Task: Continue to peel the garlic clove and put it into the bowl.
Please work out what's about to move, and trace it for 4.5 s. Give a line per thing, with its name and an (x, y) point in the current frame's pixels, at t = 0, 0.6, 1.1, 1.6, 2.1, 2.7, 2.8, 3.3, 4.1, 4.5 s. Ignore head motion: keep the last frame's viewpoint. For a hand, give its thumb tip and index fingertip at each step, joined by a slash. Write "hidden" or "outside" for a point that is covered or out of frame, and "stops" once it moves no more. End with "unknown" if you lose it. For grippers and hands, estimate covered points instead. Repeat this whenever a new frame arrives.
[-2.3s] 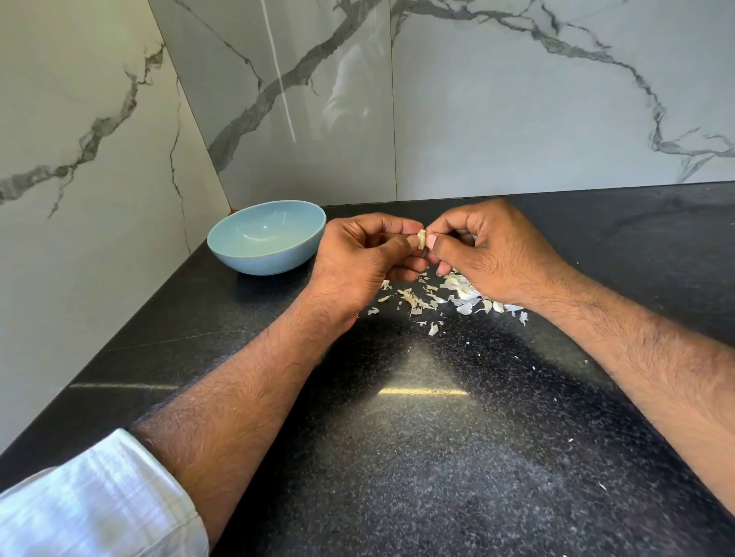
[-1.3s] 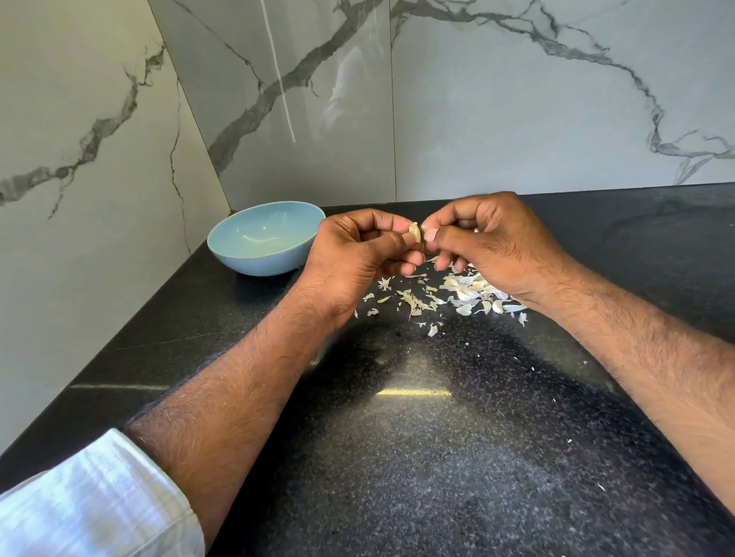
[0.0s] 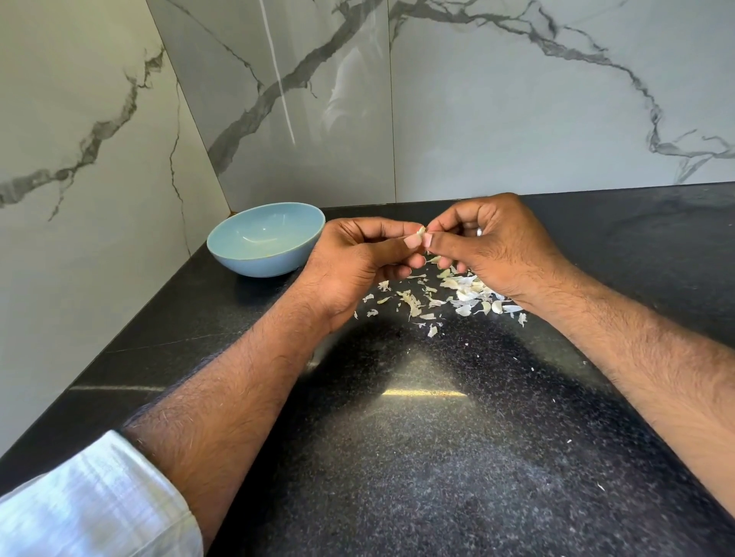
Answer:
small garlic clove: (421, 233) (417, 237) (412, 241) (413, 239) (413, 234) (415, 228) (414, 229) (413, 233) (416, 245) (412, 246)
left hand: (411, 246)/(419, 238) (410, 242)/(410, 252) (404, 243)/(405, 254) (406, 243)/(408, 251) (403, 238)/(407, 245) (406, 233)/(411, 240) (404, 235)/(409, 241) (406, 235)/(405, 245) (408, 242)/(407, 249) (407, 240)/(406, 255)
right hand: (424, 238)/(428, 237) (427, 236)/(422, 241) (422, 243)/(418, 245) (423, 240)/(421, 242) (422, 238)/(423, 238) (425, 232)/(423, 230) (423, 235)/(421, 232) (421, 241)/(412, 237) (417, 253)/(422, 255) (414, 255)/(420, 254)

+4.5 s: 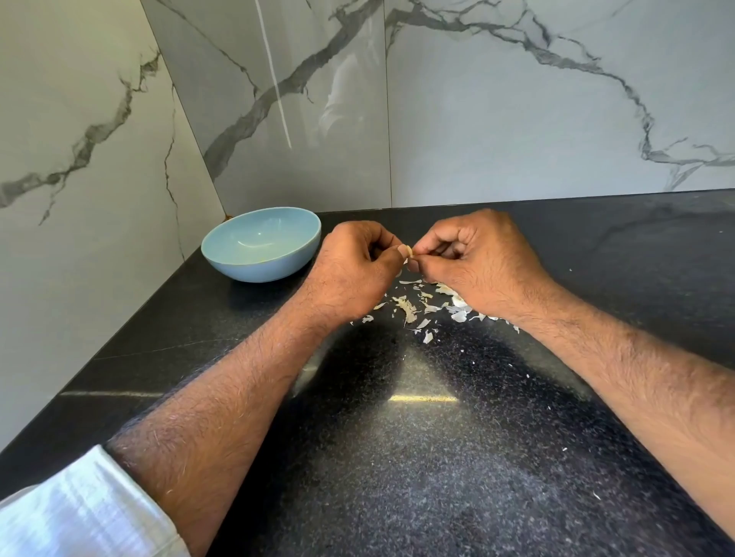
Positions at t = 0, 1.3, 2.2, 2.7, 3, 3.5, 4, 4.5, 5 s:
small garlic clove: (408, 251) (413, 248) (416, 238) (410, 239) (400, 234) (419, 230) (335, 228) (294, 209) hidden
left hand: (403, 246)/(401, 261) (397, 249)/(403, 259) (387, 237)/(393, 238) (402, 241)/(401, 242) (389, 234)/(399, 241) (393, 232)/(386, 257) (248, 186)/(232, 231) (234, 190)/(232, 232) (343, 275)/(374, 269)
right hand: (410, 261)/(416, 260) (425, 251)/(416, 244) (425, 245)/(421, 235) (426, 240)/(439, 236) (446, 243)/(432, 250) (419, 223)/(412, 230) (343, 226)/(342, 224) (297, 210)/(296, 208) (436, 265)/(421, 273)

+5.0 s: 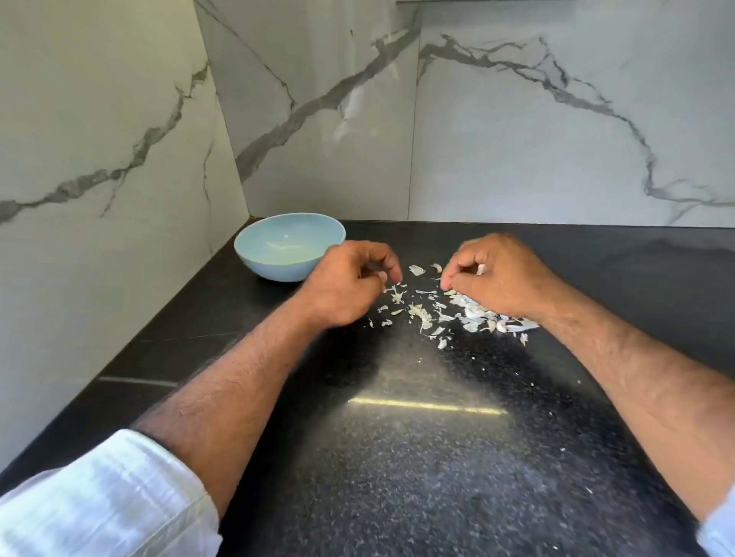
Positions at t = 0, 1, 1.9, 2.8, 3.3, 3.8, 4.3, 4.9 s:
small garlic clove: hidden (423, 271) (422, 260) (424, 256) (446, 295) (446, 295) (436, 281) (424, 262)
left hand: (367, 281)/(396, 278) (422, 272)/(416, 276) (416, 263)/(415, 270) (421, 266)/(419, 269) (397, 262)/(401, 254) (400, 270)/(406, 261) (413, 273)/(413, 272) (421, 266)/(418, 260)
right hand: (452, 279)/(439, 285) (429, 272)/(432, 278) (431, 256)/(427, 263) (437, 254)/(430, 262) (436, 263)/(438, 270) (453, 283)/(455, 287) (444, 285)/(444, 290) (427, 261)/(422, 269)

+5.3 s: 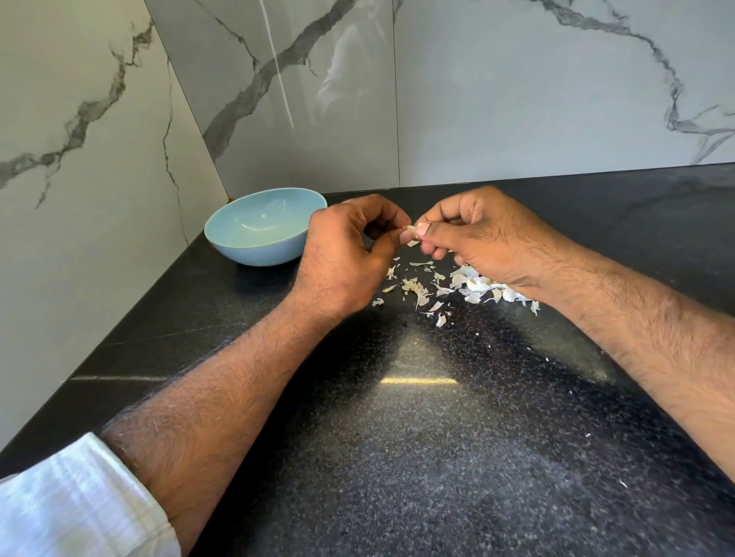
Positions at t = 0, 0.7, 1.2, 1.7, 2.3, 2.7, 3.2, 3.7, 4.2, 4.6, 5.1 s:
left hand: (407, 230)/(402, 227) (408, 225)/(415, 211) (403, 228)/(397, 225) (409, 228)/(407, 237) (404, 230)/(409, 239) (403, 227)/(409, 235) (398, 230)/(404, 238) (385, 229)/(395, 238) (392, 229)/(395, 247) (394, 227)/(398, 253) (388, 211)/(382, 249)
right hand: (417, 226)/(409, 235) (422, 228)/(417, 228) (422, 221)/(419, 221) (424, 225)/(429, 232) (424, 228)/(424, 237) (435, 229)/(435, 228) (421, 229)/(422, 231) (437, 200)/(433, 239) (418, 248)/(414, 222) (414, 244)/(411, 233) (423, 244)/(422, 233)

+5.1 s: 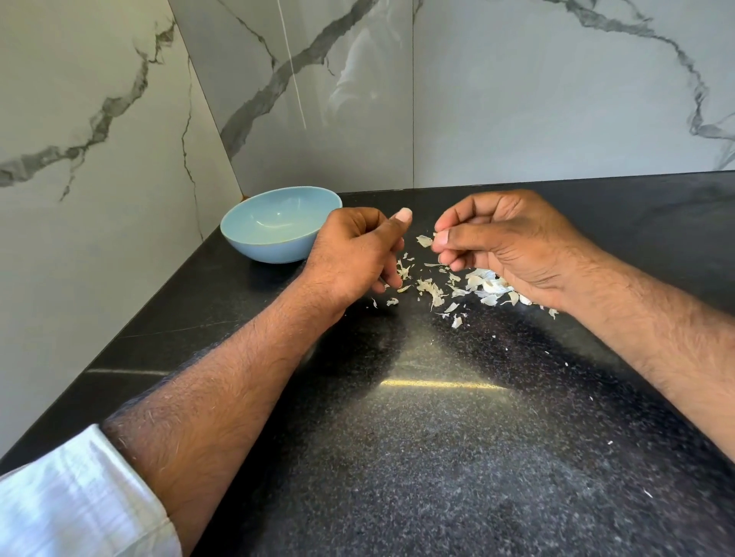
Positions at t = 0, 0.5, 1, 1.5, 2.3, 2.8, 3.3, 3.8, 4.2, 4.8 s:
left hand: (406, 211)/(398, 249) (369, 196)/(354, 223) (229, 167)/(227, 193) (381, 197)/(368, 213) (397, 209)/(390, 217) (375, 211)/(371, 226) (374, 225)/(368, 241) (375, 229)/(369, 242) (372, 227)/(364, 241) (370, 226)/(362, 241)
right hand: (440, 244)/(439, 233) (424, 262)/(431, 258) (286, 206)/(298, 198) (428, 210)/(445, 214) (450, 237)/(442, 228) (417, 223)/(414, 210) (417, 269)/(405, 254) (402, 294)/(399, 289) (403, 255)/(405, 256) (416, 261)/(409, 266)

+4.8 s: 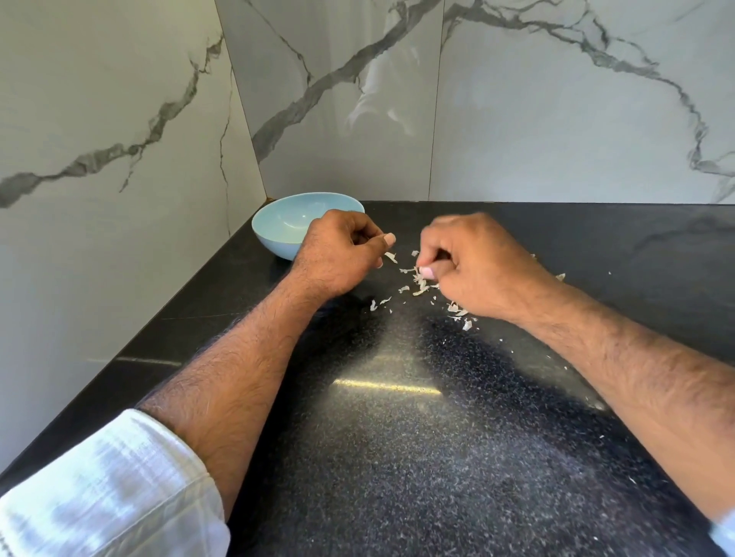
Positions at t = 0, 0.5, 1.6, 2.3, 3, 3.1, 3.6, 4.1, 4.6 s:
left hand: (392, 232)/(383, 246) (391, 232)/(382, 246) (411, 243)/(416, 252) stops
right hand: (433, 267)/(427, 271) (427, 299)/(416, 309) (434, 247)/(434, 242) (434, 250)/(433, 245) (430, 253)/(427, 246) (433, 251)/(428, 244) (435, 248)/(431, 238) (433, 250)/(429, 238) (428, 253)/(430, 243)

